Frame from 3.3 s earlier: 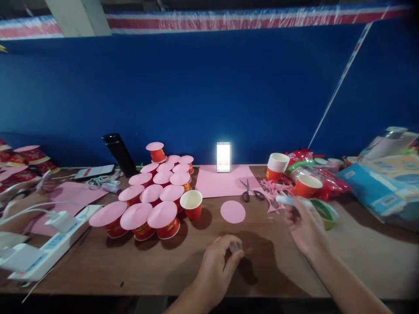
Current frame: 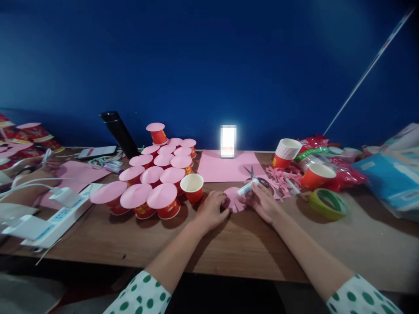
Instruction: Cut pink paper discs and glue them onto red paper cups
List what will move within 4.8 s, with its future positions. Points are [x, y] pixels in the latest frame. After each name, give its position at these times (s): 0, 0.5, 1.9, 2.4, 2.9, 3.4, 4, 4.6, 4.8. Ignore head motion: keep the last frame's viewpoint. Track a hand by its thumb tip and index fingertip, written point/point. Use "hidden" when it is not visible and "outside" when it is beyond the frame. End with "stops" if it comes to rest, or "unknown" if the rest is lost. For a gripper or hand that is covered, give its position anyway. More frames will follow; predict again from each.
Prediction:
white and blue glue stick: [247, 188] [247, 191] [235, 200] [236, 199] stops
left hand: [231, 209]/[230, 204] [227, 207]/[229, 204] stops
right hand: [252, 184]/[248, 183] [247, 188]/[245, 189] [230, 204]/[229, 198] [231, 203]/[230, 202] [232, 203]/[232, 201] [236, 197]/[238, 204] [231, 203]/[234, 205] stops

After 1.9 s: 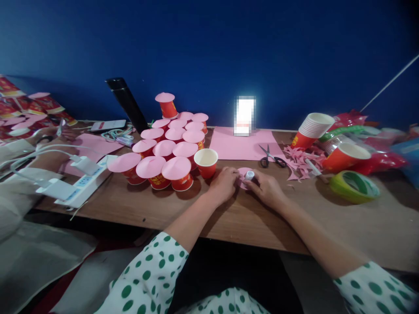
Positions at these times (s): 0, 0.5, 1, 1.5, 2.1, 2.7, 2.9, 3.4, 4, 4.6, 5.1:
right hand: [244, 180]/[243, 175] [246, 179]/[244, 179] [246, 179]/[246, 178] [252, 173]/[253, 180] [246, 179]/[248, 181] [248, 176]/[248, 177] [245, 179]/[247, 180] stops

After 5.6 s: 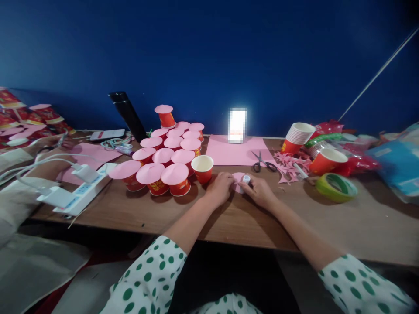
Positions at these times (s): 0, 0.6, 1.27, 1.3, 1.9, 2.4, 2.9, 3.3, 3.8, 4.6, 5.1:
white and blue glue stick: [245, 180] [255, 177] [253, 176] [253, 176] [250, 177] [250, 178] [248, 178] [244, 180] [253, 179] [282, 166] [285, 171]
right hand: [241, 182]/[242, 185] [255, 172]/[251, 178] [253, 174]/[249, 179] [254, 173]/[250, 178] [248, 177]/[246, 182] [246, 177]/[244, 182] [243, 180]/[242, 181] [240, 183]/[238, 182] [248, 176]/[247, 184] [283, 169]/[286, 166] [245, 181]/[246, 175]

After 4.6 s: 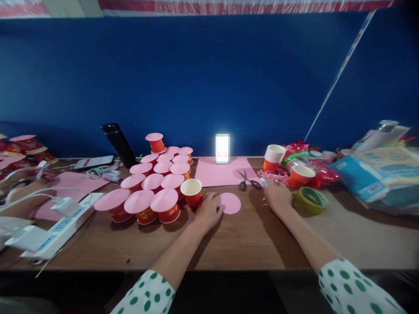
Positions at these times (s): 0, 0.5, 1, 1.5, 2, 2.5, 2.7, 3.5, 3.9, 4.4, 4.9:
pink paper disc: [229, 203] [228, 203] [233, 194] [237, 186] [237, 187] [236, 186] [236, 185] stops
left hand: [223, 206]/[223, 200] [223, 202]/[225, 197] [224, 201]/[222, 183] [235, 186]/[233, 187] [235, 189]/[233, 191] [237, 188]/[234, 189] [237, 188]/[234, 190] [238, 187]/[235, 190] [239, 191]/[234, 189] [239, 191]/[234, 185] [237, 187]/[231, 182]
right hand: [265, 186]/[268, 183] [233, 201]/[234, 194] [237, 193]/[237, 190] [242, 186]/[242, 183] [241, 190]/[240, 188] [240, 188]/[239, 186] [239, 188]/[239, 186] [238, 187]/[239, 185] [237, 188]/[239, 186] [237, 191]/[238, 184] [235, 196]/[237, 187]

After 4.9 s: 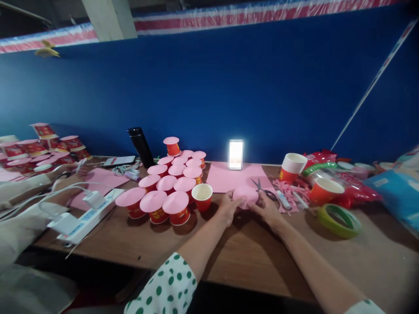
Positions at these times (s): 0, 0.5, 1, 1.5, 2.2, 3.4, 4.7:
pink paper disc: [245, 196] [245, 199] [249, 193] [253, 198] [254, 199] [247, 195] [259, 192]
left hand: [250, 199]/[243, 192] [250, 201]/[241, 192] [251, 203]/[240, 192] [254, 208]/[244, 193] [254, 209]/[245, 192] [248, 201]/[237, 187] [246, 196]/[236, 189]
right hand: [248, 208]/[250, 198] [249, 206]/[252, 197] [251, 202]/[253, 192] [253, 200]/[254, 188] [252, 200]/[253, 191] [248, 205]/[253, 193] [261, 198]/[266, 185]

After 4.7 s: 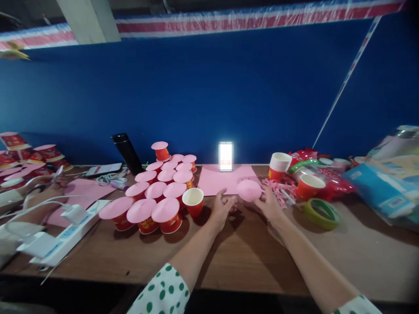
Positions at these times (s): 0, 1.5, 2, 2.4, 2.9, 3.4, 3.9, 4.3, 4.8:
pink paper disc: [249, 190] [264, 186] stops
red paper cup: [193, 202] [193, 202] [193, 202] [208, 196] [226, 188] [224, 192] [227, 191] [226, 191] [233, 197]
slim white glue pen: [290, 197] [290, 197] [290, 197] [290, 197] [290, 197] [287, 192] [285, 187] [283, 184] [246, 185]
left hand: [236, 195]/[227, 189] [240, 199]/[235, 194] [244, 197]/[240, 193] unknown

